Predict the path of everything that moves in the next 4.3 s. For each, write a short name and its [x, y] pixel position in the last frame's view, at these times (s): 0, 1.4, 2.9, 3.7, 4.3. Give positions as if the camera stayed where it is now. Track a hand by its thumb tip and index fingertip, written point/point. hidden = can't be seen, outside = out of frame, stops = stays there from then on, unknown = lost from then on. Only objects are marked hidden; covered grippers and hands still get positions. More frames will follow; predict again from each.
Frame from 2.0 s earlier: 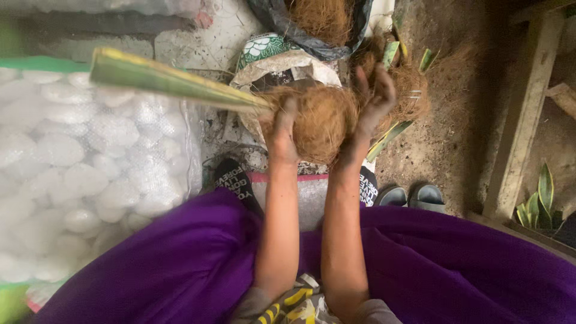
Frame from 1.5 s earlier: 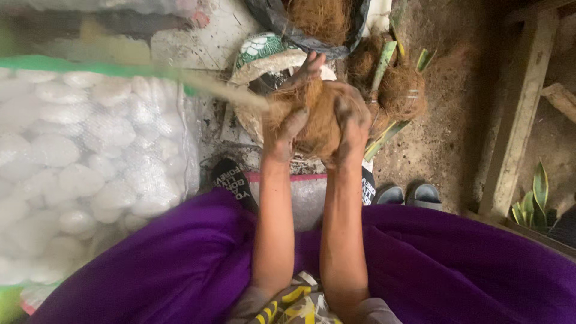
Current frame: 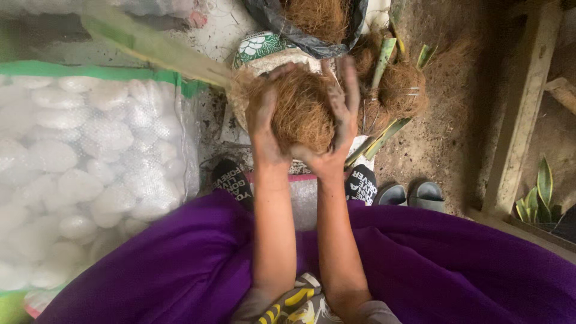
left hand: [266, 94]/[285, 70] [280, 106]/[288, 97] [286, 93]/[290, 79] [261, 99]/[277, 90] [292, 104]/[305, 90]
right hand: [296, 153]/[330, 94] [312, 138]/[388, 79] [312, 121]/[323, 96] [295, 158]/[318, 95] [329, 91]/[325, 73]

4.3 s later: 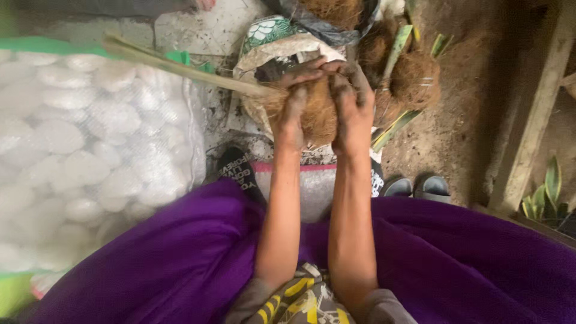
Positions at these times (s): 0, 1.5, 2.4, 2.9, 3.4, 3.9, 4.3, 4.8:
coconut fiber ball with a long snake plant leaf: [315, 106] [321, 113] [325, 109] [304, 101] [313, 103] [316, 101] [304, 101] [303, 97]
left hand: [302, 91]/[315, 77] [303, 108]/[330, 83] [330, 88]/[338, 82] [283, 88]/[278, 75] [280, 83]/[296, 76] [293, 89]/[298, 64] [269, 87]/[282, 77] [271, 82]/[286, 68]
right hand: [341, 78]/[337, 60] [366, 97]/[344, 84] [365, 98]/[341, 69] [320, 105]/[322, 78] [340, 93]/[374, 47] [351, 94]/[337, 70] [335, 130]/[336, 64] [324, 91]/[319, 80]

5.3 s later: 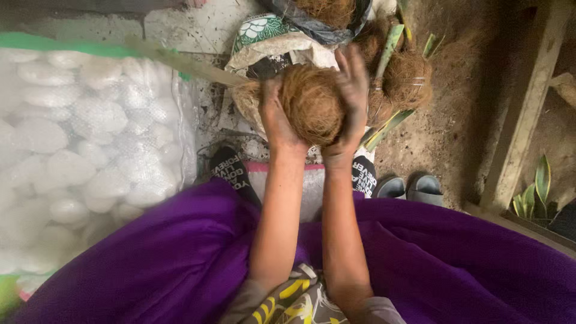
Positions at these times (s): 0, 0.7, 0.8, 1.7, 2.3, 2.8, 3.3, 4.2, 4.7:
coconut fiber ball with a long snake plant leaf: [308, 101] [316, 103] [310, 105] [311, 106] [300, 104] [298, 101] [209, 120] [206, 118] [245, 122]
left hand: [267, 85]/[290, 78] [299, 83]/[307, 70] [289, 83]/[292, 72] [297, 92]/[295, 71] [283, 86]/[282, 73] [306, 103]/[294, 95] [189, 130]/[175, 103] [187, 132]/[171, 102] [220, 125]/[230, 86]
right hand: [322, 115]/[331, 62] [383, 100]/[351, 65] [375, 122]/[344, 65] [361, 110]/[375, 59] [307, 121]/[315, 82] [336, 104]/[314, 68] [257, 97]/[258, 84] [241, 117]/[248, 88] [308, 79]/[307, 74]

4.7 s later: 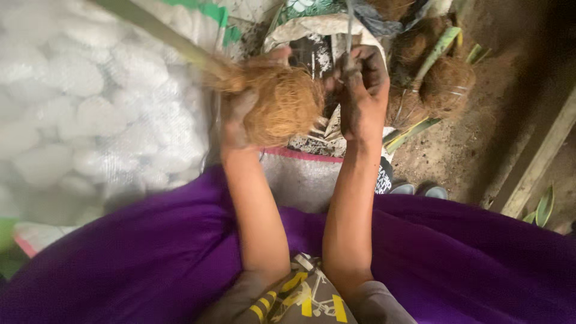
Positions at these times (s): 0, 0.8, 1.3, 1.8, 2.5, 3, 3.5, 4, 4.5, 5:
coconut fiber ball with a long snake plant leaf: [279, 101] [355, 86] [375, 83] [323, 74] [330, 77] [333, 99] [335, 101] [338, 101] [337, 123] [321, 83]
thin gray plastic string: [349, 40] [344, 81] [367, 85] [335, 78] [336, 89] [372, 113] [346, 76] [352, 84] [356, 93] [354, 79]
left hand: [254, 99]/[270, 59] [330, 71]/[332, 54] [355, 74]/[359, 63] [293, 46]/[296, 33] [291, 61]/[294, 43] [321, 78]/[322, 46] [297, 71]/[319, 69] [309, 68]/[320, 65] [318, 88]/[330, 75] [264, 63]/[302, 58]
right hand: [351, 68]/[351, 62] [357, 92]/[369, 97] [373, 91]/[383, 98] [370, 101]/[370, 101] [374, 98]/[374, 98] [436, 111]/[432, 112] [394, 90]/[400, 95] [392, 89]/[395, 93] [401, 74]/[408, 71] [434, 130]/[414, 79]

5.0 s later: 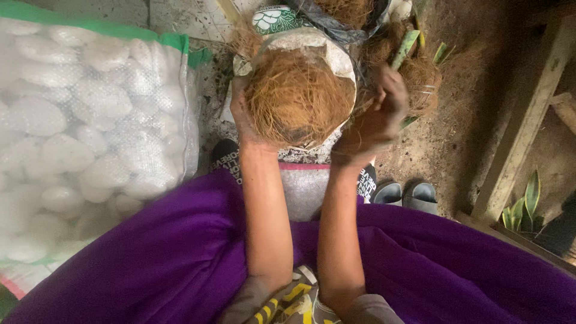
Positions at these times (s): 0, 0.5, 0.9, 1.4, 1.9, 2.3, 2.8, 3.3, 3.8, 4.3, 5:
coconut fiber ball with a long snake plant leaf: [295, 95] [313, 112] [311, 121] [276, 73] [325, 124] [319, 115] [278, 80] [302, 117] [308, 133] [318, 137] [327, 144]
thin gray plastic string: [325, 88] [320, 73] [311, 89] [267, 39] [343, 103] [329, 86] [285, 59] [314, 112] [320, 131] [327, 127] [337, 136]
left hand: [237, 80]/[273, 73] [272, 86]/[289, 77] [261, 76]/[280, 62] [246, 37]/[247, 31] [320, 94]/[328, 78] [304, 77]/[308, 70] [273, 54]/[267, 44] [306, 109]/[302, 86] [326, 124]/[313, 56] [328, 121]/[326, 83] [334, 128]/[339, 82]
right hand: [403, 132]/[380, 83] [381, 82]/[360, 58] [339, 82]/[335, 76] [307, 139]/[296, 130] [372, 96]/[371, 102] [328, 70]/[332, 77] [315, 126]/[302, 125] [385, 57]/[388, 61] [374, 42]/[388, 36] [349, 39]/[373, 14] [375, 40]/[391, 9]

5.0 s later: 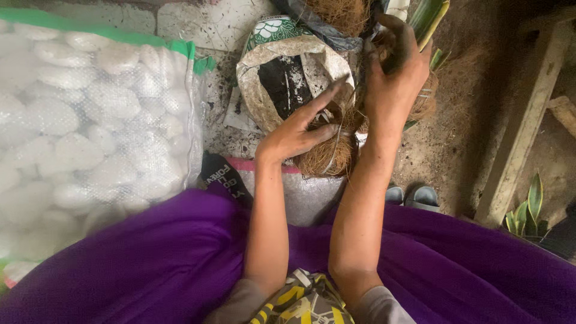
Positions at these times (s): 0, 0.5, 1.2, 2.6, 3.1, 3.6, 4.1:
coconut fiber ball with a long snake plant leaf: [328, 147] [330, 147] [332, 150] [324, 130] [308, 119] [300, 98] [302, 88]
thin gray plastic string: [337, 139] [339, 139] [336, 140] [328, 113] [314, 101] [304, 122] [321, 91]
left hand: [334, 131]/[338, 87] [337, 134]/[341, 89] [336, 133]/[345, 112] [297, 114]/[311, 94] [271, 95]/[281, 77] [245, 90]/[276, 66] [285, 79]/[274, 44]
right hand: [372, 46]/[387, 16] [381, 47]/[393, 21] [426, 40]/[437, 7] [396, 74]/[380, 88] [330, 100]/[330, 102] [339, 89]/[348, 72] [326, 114]/[326, 110]

